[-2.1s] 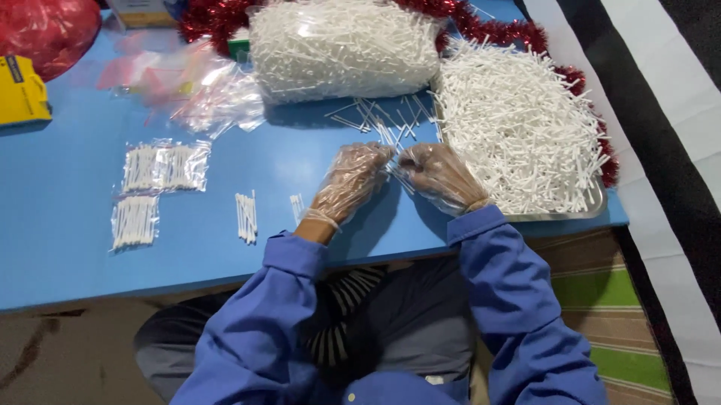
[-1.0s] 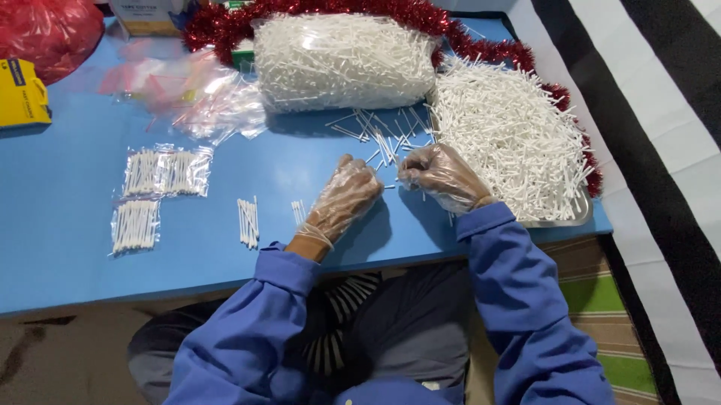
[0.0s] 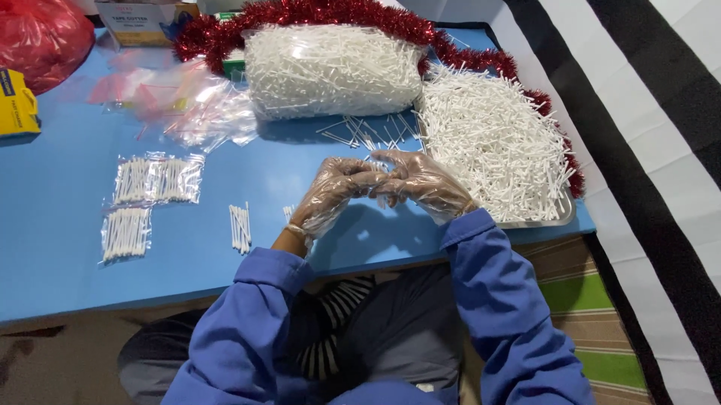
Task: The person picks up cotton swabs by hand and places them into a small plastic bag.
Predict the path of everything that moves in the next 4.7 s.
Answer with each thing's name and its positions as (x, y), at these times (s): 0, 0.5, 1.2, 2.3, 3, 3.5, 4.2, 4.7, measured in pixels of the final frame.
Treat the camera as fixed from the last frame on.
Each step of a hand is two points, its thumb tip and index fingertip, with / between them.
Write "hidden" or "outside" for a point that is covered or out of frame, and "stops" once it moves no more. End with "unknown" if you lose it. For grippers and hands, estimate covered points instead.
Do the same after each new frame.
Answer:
white cotton swab: (381, 171) (351, 182) (308, 211) (311, 200) (292, 231) stops
white cotton swab: hidden hidden hidden hidden (357, 199) (357, 199) (359, 198) (332, 218)
left hand: (385, 177)/(380, 178) (354, 194)/(354, 199) (330, 211)/(331, 208) (278, 204)/(275, 185) (279, 247)/(279, 242) (282, 246)/(281, 240) stops
right hand: (379, 188)/(372, 156) (366, 184)/(351, 159) (331, 203)/(337, 212) (335, 213)/(329, 203) (310, 242)/(307, 242) (311, 243)/(303, 237) (366, 201)/(363, 195) (343, 222)/(349, 227)

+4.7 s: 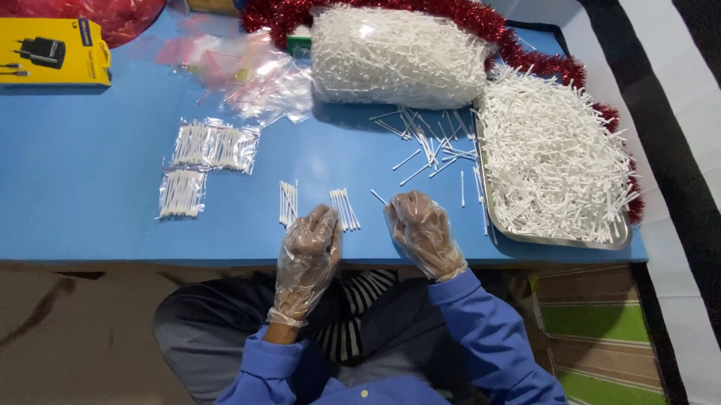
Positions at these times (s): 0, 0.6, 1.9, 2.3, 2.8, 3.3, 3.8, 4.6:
white cotton swab: (383, 201) (374, 211) hidden hidden hidden (357, 211) stops
white cotton swab: hidden hidden hidden (429, 143) (429, 138) (412, 136) (401, 138) (373, 184)
left hand: (336, 223)/(337, 215) (340, 225)/(343, 218) (397, 191)/(390, 194) (424, 151)/(416, 148) (431, 136)/(422, 136) (406, 134)/(400, 132) (400, 140)/(395, 139) (364, 178)/(367, 173)
right hand: (391, 207)/(396, 213) (387, 227)/(387, 216) (431, 148)/(430, 133) (436, 151)/(434, 153) (430, 150)/(429, 148) (434, 148)/(427, 141) (410, 143)/(412, 140) (374, 166)/(374, 174)

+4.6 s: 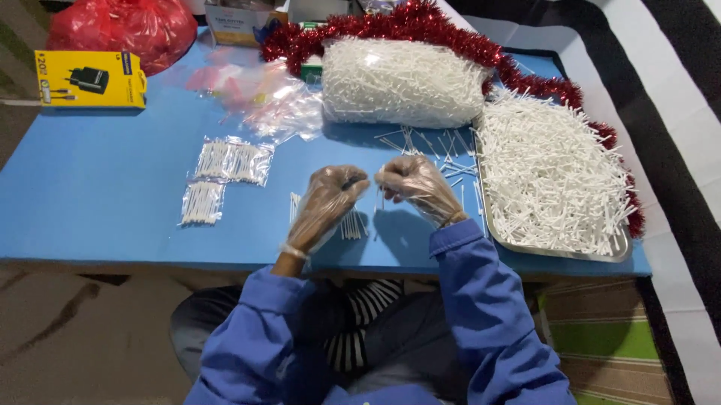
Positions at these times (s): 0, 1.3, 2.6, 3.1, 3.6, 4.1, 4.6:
white cotton swab: (377, 194) (352, 212) hidden hidden hidden hidden hidden
left hand: (369, 186)/(372, 183) (341, 222)/(336, 208) (299, 220)/(291, 199) (312, 213)/(296, 195) (292, 218)/(283, 199) (291, 162)/(282, 173) (292, 123)/(288, 112)
right hand: (378, 176)/(379, 184) (357, 223)/(357, 221) (328, 197)/(314, 189) (323, 189)/(315, 186) (326, 176)/(321, 162) (330, 160)/(322, 158) (327, 141)/(325, 122)

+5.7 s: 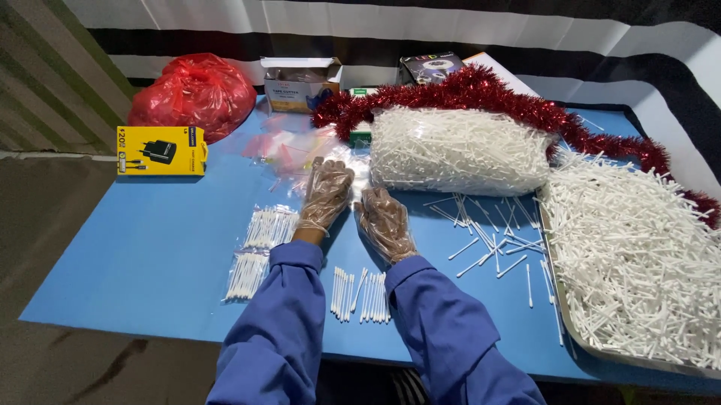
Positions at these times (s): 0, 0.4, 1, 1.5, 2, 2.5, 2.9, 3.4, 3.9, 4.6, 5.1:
small clear zip bag: hidden hidden hidden (335, 164) (338, 163) (330, 160) (329, 156) (329, 144) (333, 162) (365, 202) (392, 205)
left hand: (345, 189)/(342, 183) (339, 171)/(339, 172) (346, 187)/(348, 169) (335, 167)/(330, 177) (342, 181)/(333, 177) (341, 188)/(342, 187) (347, 185)/(344, 187) (322, 126)/(309, 128) (309, 161)/(307, 161) (358, 202)/(353, 193) (381, 205)/(380, 205)
right hand: (355, 203)/(366, 208) (358, 197)/(370, 206) (353, 198)/(367, 210) (357, 196)/(366, 203) (363, 196)/(368, 172) (363, 189)/(362, 188) (359, 189)/(360, 183) (357, 184)/(358, 183) (356, 187)/(355, 179) (373, 210)/(376, 207) (406, 216)/(407, 218)

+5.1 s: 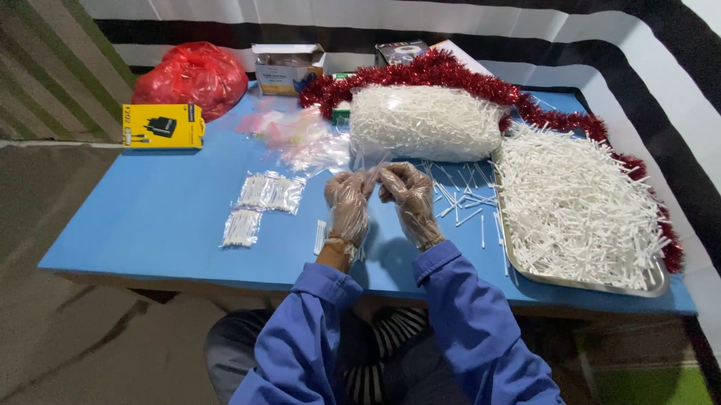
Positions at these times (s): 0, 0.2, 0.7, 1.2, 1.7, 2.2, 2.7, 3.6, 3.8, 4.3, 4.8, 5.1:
small clear zip bag: (371, 169) (395, 174) (398, 176) (390, 185) (383, 199) (380, 205) (379, 209) (381, 217) (381, 222) (399, 228) (400, 227) (397, 223)
left hand: (361, 173)/(361, 173) (372, 167)/(354, 150) (392, 184)/(398, 174) (390, 197)/(394, 187) (377, 208)/(387, 202) (373, 213)/(381, 202) (375, 219)/(379, 221) (376, 211)/(374, 208) (377, 205)/(379, 207) (399, 213)/(401, 214) (397, 210)/(399, 216) (396, 203)/(398, 209)
right hand: (381, 171)/(382, 174) (400, 174)/(398, 178) (392, 184)/(391, 188) (386, 194)/(386, 199) (379, 203)/(382, 210) (381, 207)/(383, 215) (375, 200)/(391, 177) (391, 219)/(396, 214) (387, 223)/(394, 223) (410, 217)/(405, 222) stops

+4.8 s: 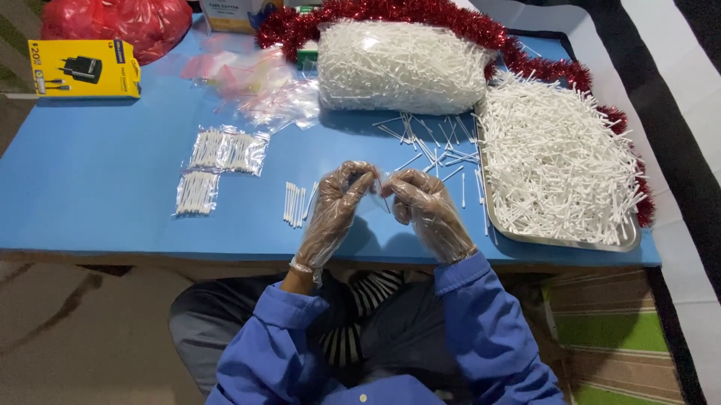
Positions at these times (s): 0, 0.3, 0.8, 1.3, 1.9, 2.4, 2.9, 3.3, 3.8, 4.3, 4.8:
small clear zip bag: (380, 192) (376, 188) (388, 165) (378, 169) (364, 182) (362, 176) (362, 179) (365, 182) (353, 181) (356, 196) (363, 200)
left hand: (377, 174)/(380, 180) (375, 166)/(378, 173) (396, 171)/(387, 171) (383, 174)/(381, 176) (362, 185)/(368, 191) (348, 177)/(352, 185) (351, 194)/(362, 190) (345, 188)/(351, 184) (342, 196)/(344, 182) (341, 212)/(345, 188) (364, 207)/(353, 212)
right hand: (395, 185)/(393, 189) (390, 185)/(391, 189) (389, 169)/(387, 175) (372, 173)/(373, 184) (367, 186)/(366, 189) (370, 191)/(370, 195) (376, 190)/(372, 195) (383, 188)/(378, 196) (372, 188)/(365, 169) (365, 206)/(376, 211) (360, 217)/(357, 206)

